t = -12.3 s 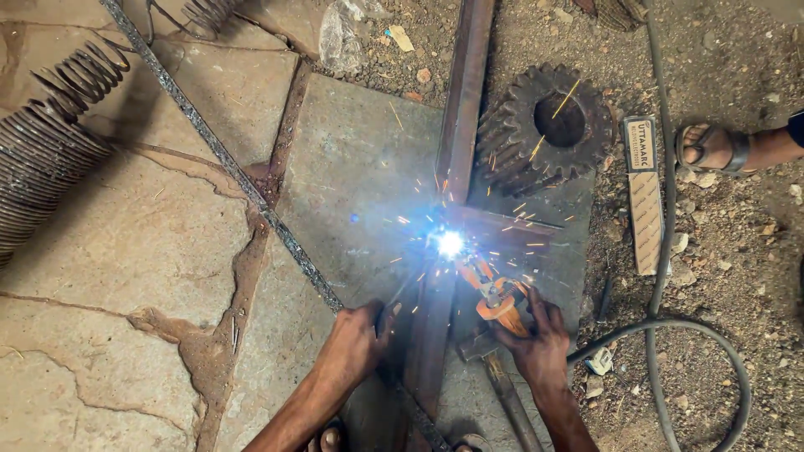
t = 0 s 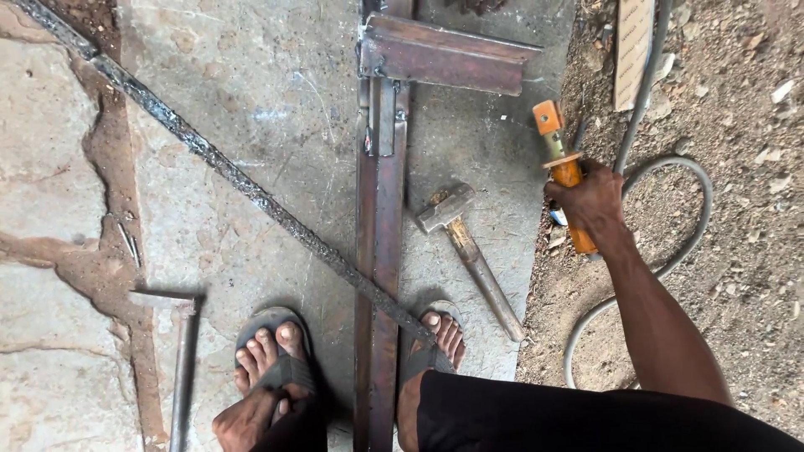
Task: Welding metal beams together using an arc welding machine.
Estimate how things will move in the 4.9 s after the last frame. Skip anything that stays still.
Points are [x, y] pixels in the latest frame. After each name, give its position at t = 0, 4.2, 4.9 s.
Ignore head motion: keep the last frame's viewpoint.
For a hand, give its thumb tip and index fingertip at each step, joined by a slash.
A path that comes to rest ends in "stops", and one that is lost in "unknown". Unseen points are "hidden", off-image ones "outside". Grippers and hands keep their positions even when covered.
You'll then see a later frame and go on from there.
orange electrode holder: [564, 173] [427, 225] [427, 218]
right hand: [552, 189]/[571, 175] [413, 240]/[437, 189] [416, 233]/[432, 182]

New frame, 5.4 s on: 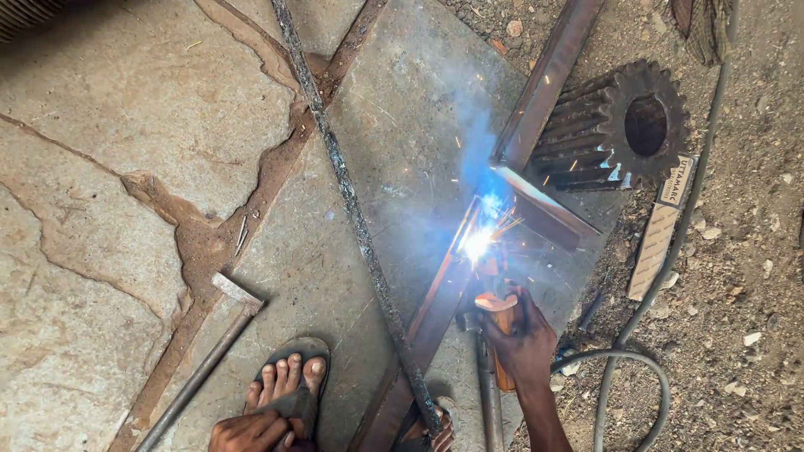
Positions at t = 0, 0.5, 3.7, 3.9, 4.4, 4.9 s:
orange electrode holder: [498, 308] [497, 309] [669, 402] outside outside outside
left hand: [289, 432]/[280, 429] [287, 429]/[281, 426] [329, 329]/[339, 322] [447, 348]/[459, 336] [692, 307]/[698, 303] [686, 306]/[686, 302]
right hand: [480, 315]/[512, 285] [481, 319]/[518, 288] [651, 410]/[673, 403] outside/[696, 446] outside outside

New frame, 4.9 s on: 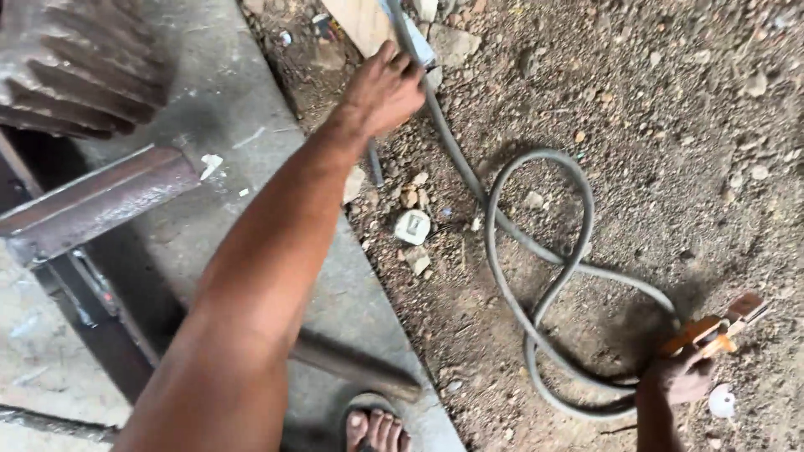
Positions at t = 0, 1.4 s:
left hand: [403, 90]/[400, 85] [294, 333]/[292, 294]

